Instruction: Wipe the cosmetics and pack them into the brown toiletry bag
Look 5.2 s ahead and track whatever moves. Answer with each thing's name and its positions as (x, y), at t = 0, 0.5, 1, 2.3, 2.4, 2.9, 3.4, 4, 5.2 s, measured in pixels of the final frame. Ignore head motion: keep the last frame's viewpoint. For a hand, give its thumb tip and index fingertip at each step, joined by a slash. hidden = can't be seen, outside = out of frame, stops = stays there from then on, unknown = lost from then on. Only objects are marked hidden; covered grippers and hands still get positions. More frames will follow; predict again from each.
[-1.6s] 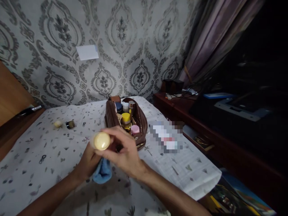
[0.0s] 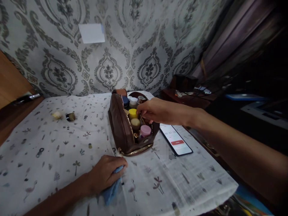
blue cloth: (112, 188) (111, 188) (105, 171) (77, 139) (79, 151) (81, 146) (83, 147) (84, 160) (76, 158)
small dark jar with black lid: (71, 116) (71, 116) (71, 116) (84, 134) (88, 138) (89, 145) (90, 141) (90, 150) (91, 147)
left hand: (125, 168)/(128, 170) (125, 167)/(126, 171) (114, 153)/(118, 153) (83, 132)/(83, 126) (89, 141)/(91, 134) (74, 133)/(79, 133) (86, 145)/(90, 133) (86, 152)/(94, 142) (84, 143)/(88, 140)
right hand: (142, 117)/(138, 121) (142, 134)/(143, 139) (138, 126)/(134, 120) (90, 143)/(92, 137) (90, 142)/(92, 135) (87, 148)/(93, 139) (90, 145)/(95, 138) (83, 155)/(90, 150) (83, 156)/(89, 141)

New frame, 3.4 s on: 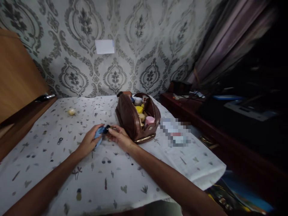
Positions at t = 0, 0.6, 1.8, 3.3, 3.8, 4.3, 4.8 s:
blue cloth: (99, 135) (102, 143) (97, 140) (96, 137) (99, 138) stops
small dark jar with black lid: (106, 129) (107, 136) (107, 134) (106, 131) (106, 131) (105, 133) (108, 132)
left hand: (102, 133)/(104, 124) (104, 137)/(108, 131) (104, 128)/(104, 129) (100, 127)/(102, 130) (104, 132)/(104, 131) (100, 128)/(105, 130) (103, 125)/(106, 129)
right hand: (108, 130)/(109, 128) (105, 136)/(106, 137) (102, 140)/(105, 129) (103, 138)/(106, 130) (106, 133)/(108, 132) (103, 139)/(105, 129) (104, 138)/(104, 125)

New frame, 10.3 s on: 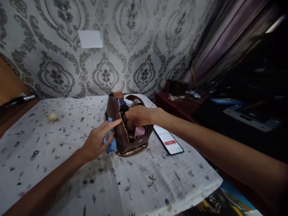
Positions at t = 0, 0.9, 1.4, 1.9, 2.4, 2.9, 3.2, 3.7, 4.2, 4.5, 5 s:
blue cloth: (111, 140) (110, 141) (109, 142) (71, 119) (67, 126) (90, 147) (86, 151) (81, 147) (79, 147) (83, 152) (85, 155)
small pale yellow jar: (53, 117) (53, 117) (53, 117) (53, 117) (71, 127) (87, 137) (97, 142) (94, 146) (94, 143) (97, 145) (95, 147)
left hand: (112, 131)/(121, 121) (112, 131)/(121, 119) (112, 131)/(121, 119) (69, 116)/(72, 110) (67, 123)/(69, 117) (96, 140)/(97, 135) (92, 142)/(93, 140) (87, 138)/(87, 135) (75, 135)/(82, 133) (91, 157)/(90, 139) (92, 156)/(89, 150)
right hand: (131, 124)/(129, 122) (131, 128)/(143, 135) (127, 138)/(140, 140) (132, 128)/(132, 128) (97, 172)/(95, 172) (92, 151)/(94, 134) (89, 154)/(94, 135) (84, 160)/(87, 144) (85, 156)/(88, 145) (88, 148)/(90, 152) (86, 151)/(92, 152)

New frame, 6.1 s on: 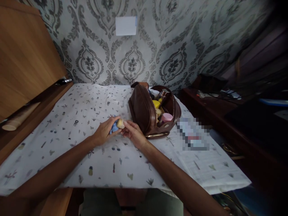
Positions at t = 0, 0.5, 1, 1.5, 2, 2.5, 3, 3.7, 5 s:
blue cloth: (114, 127) (114, 127) (114, 127) (114, 125) (115, 127) (109, 125) (111, 125) (110, 128) (113, 126)
small pale yellow jar: (120, 124) (120, 124) (120, 125) (121, 124) (121, 126) (116, 130) (119, 123) (119, 130) (121, 124)
left hand: (120, 129)/(121, 118) (120, 128)/(120, 122) (121, 129)/(121, 122) (120, 128)/(119, 117) (120, 128)/(120, 124) (116, 118)/(113, 121) (121, 126)/(118, 123) (118, 123)/(115, 128) (120, 128)/(119, 118)
right hand: (124, 121)/(122, 126) (123, 122)/(121, 123) (123, 123)/(122, 123) (123, 123)/(122, 123) (117, 132)/(120, 124) (114, 137)/(118, 127) (121, 126)/(121, 125) (122, 125)/(119, 123) (125, 122)/(121, 125)

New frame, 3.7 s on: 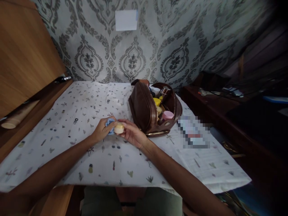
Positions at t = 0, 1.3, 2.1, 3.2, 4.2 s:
blue cloth: (110, 126) (113, 124) (123, 117) (167, 117) hidden
small pale yellow jar: (119, 128) (121, 122) (136, 117) (169, 111) (164, 114)
left hand: (117, 121)/(115, 126) (120, 126)/(119, 116) (129, 108)/(132, 109) (161, 123)/(174, 117) (160, 122)/(174, 117)
right hand: (122, 123)/(119, 121) (124, 120)/(121, 123) (138, 124)/(140, 114) (172, 114)/(174, 113) (169, 114)/(166, 117)

